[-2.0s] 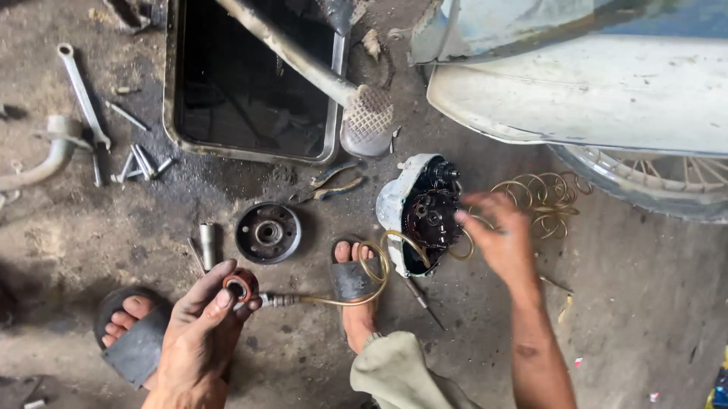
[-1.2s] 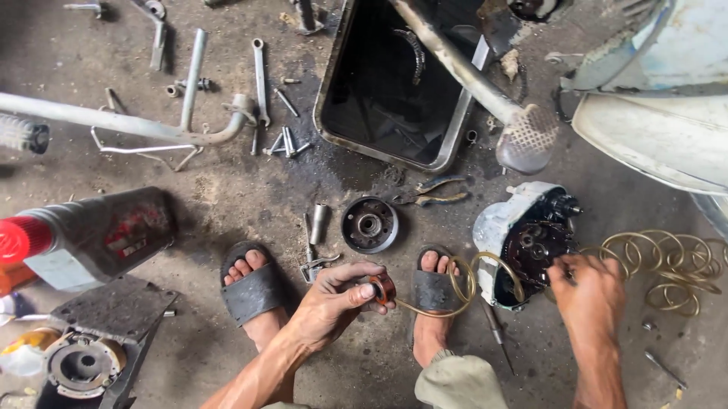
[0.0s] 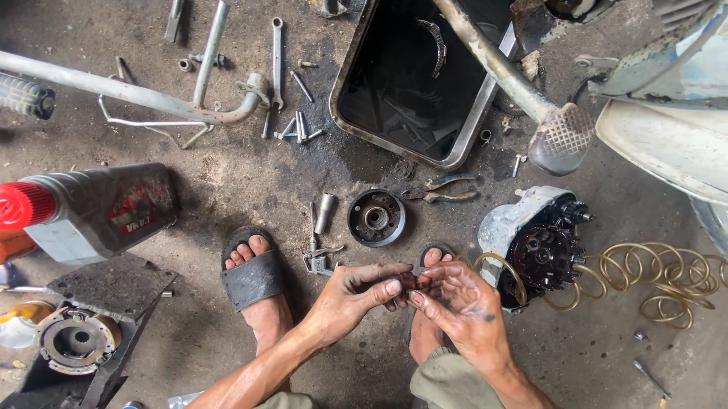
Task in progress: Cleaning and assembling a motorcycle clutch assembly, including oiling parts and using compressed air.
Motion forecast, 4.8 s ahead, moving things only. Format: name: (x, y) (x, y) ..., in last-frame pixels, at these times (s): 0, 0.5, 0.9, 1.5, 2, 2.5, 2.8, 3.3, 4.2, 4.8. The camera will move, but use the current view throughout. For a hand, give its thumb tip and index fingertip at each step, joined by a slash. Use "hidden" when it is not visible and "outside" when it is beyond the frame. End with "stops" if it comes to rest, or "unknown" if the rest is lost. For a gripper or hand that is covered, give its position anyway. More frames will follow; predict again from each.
copper-colored one-way bearing cage with steel hub: (405, 285) (387, 272) (405, 278) (416, 292) (415, 303) (420, 299) (428, 304) (423, 307) (389, 277) (420, 331)
small steel roller: hidden (564, 269) (555, 276) (437, 292) (423, 295) hidden hidden hidden hidden hidden
small steel roller: hidden hidden hidden hidden hidden hidden hidden hidden (558, 276) (446, 331)
left hand: (399, 289)/(409, 269) (383, 275)/(387, 254) (411, 295)/(411, 269) (411, 311)/(413, 285) (413, 321)/(420, 292) (414, 321)/(421, 287) (421, 323)/(430, 289) (420, 329)/(429, 295) (380, 295)/(381, 263) (408, 369)/(435, 360)
right hand: (415, 302)/(425, 277) (554, 273)/(558, 266) (549, 275)/(551, 270) (450, 306)/(452, 285) (430, 307)/(437, 289) (434, 303)/(433, 283) (435, 306)/(444, 285) (439, 318)/(446, 281) (549, 282)/(555, 274) (455, 349)/(479, 325)

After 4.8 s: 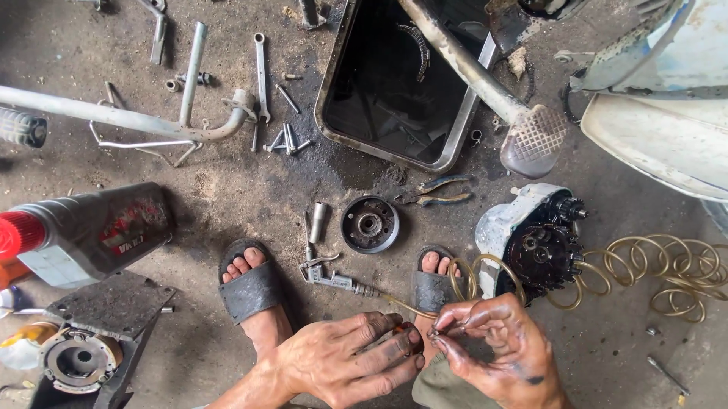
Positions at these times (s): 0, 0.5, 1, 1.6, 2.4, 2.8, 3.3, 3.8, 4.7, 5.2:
copper-colored one-way bearing cage with steel hub: (405, 333) (406, 340) (423, 372) (418, 368) (421, 367) (422, 362) (413, 332) (363, 275) (366, 218) (369, 216)
small steel roller: (433, 332) (422, 343) (423, 363) (422, 362) hidden hidden hidden hidden hidden hidden
small metal spring: hidden hidden hidden hidden hidden hidden hidden (571, 276) (452, 226) (388, 200)
left hand: (393, 372)/(421, 361) (391, 377)/(419, 369) (391, 392)/(429, 388) (397, 387)/(426, 386) (408, 385)/(435, 386) (401, 383)/(429, 382) (391, 356)/(419, 349) (366, 296)/(364, 262) (365, 233)/(371, 220) (370, 228)/(373, 213)
right hand: (443, 350)/(465, 325) (434, 346)/(451, 336) (434, 364)/(446, 342) (437, 363)/(442, 345) (438, 364)/(424, 342) (447, 378)/(441, 342) (429, 348)/(442, 309) (561, 274)/(564, 265) (443, 256)/(445, 247) (388, 206)/(387, 199)

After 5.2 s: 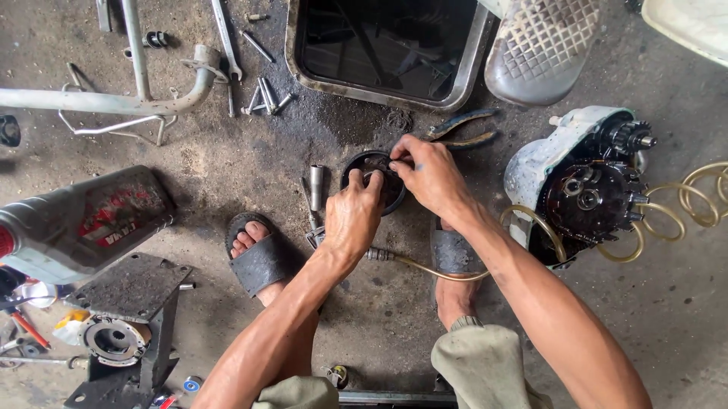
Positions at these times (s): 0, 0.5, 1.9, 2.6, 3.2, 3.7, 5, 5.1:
copper-colored one-way bearing cage with steel hub: (374, 182) (372, 189) outside outside outside outside outside outside
round black clutch drum: (374, 182) (369, 190) outside outside outside outside outside outside
small metal spring: (394, 161) (392, 180) outside outside outside outside outside outside
left hand: (377, 196)/(379, 178) (376, 205)/(374, 184) outside outside outside outside outside outside
right hand: (394, 169)/(392, 160) (392, 184)/(394, 176) outside outside outside outside outside outside

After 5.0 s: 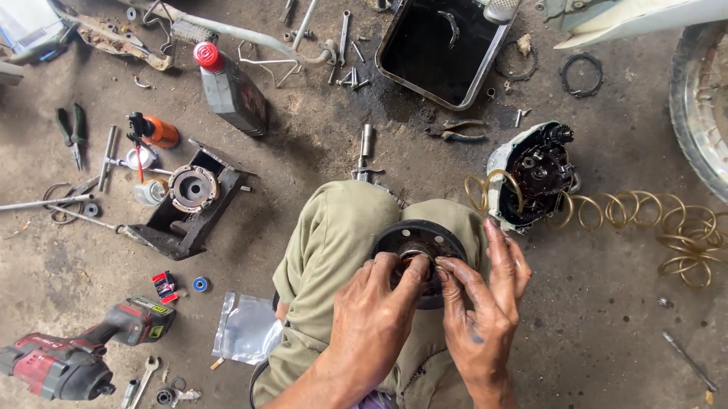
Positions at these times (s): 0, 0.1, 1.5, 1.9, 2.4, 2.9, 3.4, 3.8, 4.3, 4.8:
right hand: (448, 271)/(443, 258) (445, 271)/(440, 258) (442, 260)/(434, 248) (437, 264)/(430, 250) (428, 273)/(423, 260) stops

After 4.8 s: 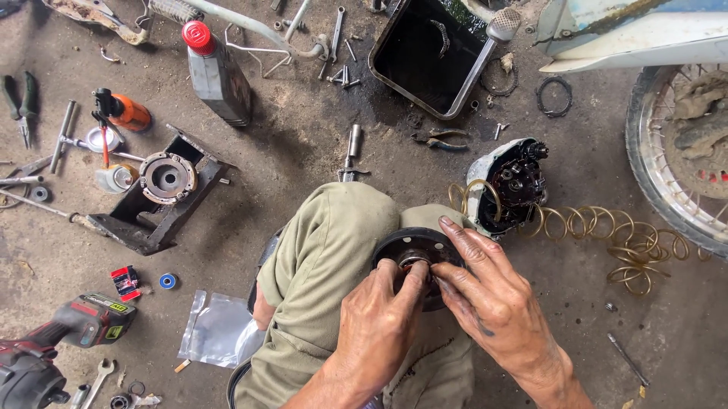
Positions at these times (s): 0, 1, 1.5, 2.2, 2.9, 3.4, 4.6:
left hand: (412, 290)/(420, 260) (420, 291)/(421, 263) (410, 292)/(422, 262) (403, 288)/(417, 261) (405, 285)/(414, 264) (407, 287)/(414, 267) (403, 287)/(405, 268)
right hand: (440, 277)/(434, 263) (443, 281)/(438, 267) (445, 284)/(437, 267) (439, 269)/(434, 261) (432, 274)/(429, 268) (427, 279)/(426, 272) (432, 280)/(422, 271)

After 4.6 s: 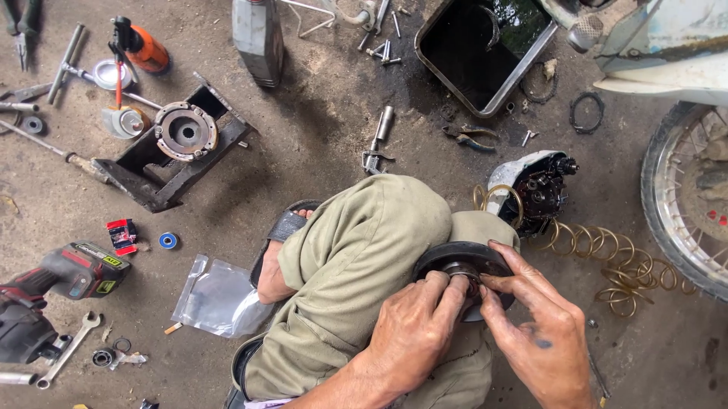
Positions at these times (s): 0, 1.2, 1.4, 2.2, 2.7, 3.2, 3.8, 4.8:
copper-colored one-way bearing cage with steel hub: (462, 276) (460, 277) (462, 279) (477, 274) (459, 291) (467, 287) (459, 286) (453, 281)
round black clutch drum: (463, 279) (464, 280) (465, 280) (478, 265) (462, 286) (469, 283) (460, 281) (454, 277)
left hand: (456, 295)/(462, 277) (456, 294)/(458, 293) (459, 292)/(459, 291) (411, 330)/(428, 303) (288, 266)/(281, 249) (223, 279)/(207, 274) (231, 281)/(219, 278) (235, 279)/(223, 277)
right hand: (490, 293)/(480, 282) (488, 291)/(484, 284) (489, 293)/(485, 287) (487, 273)/(491, 263) (487, 299)/(482, 283) (493, 292)/(490, 280) (485, 290)/(482, 275) (476, 287)/(473, 268)

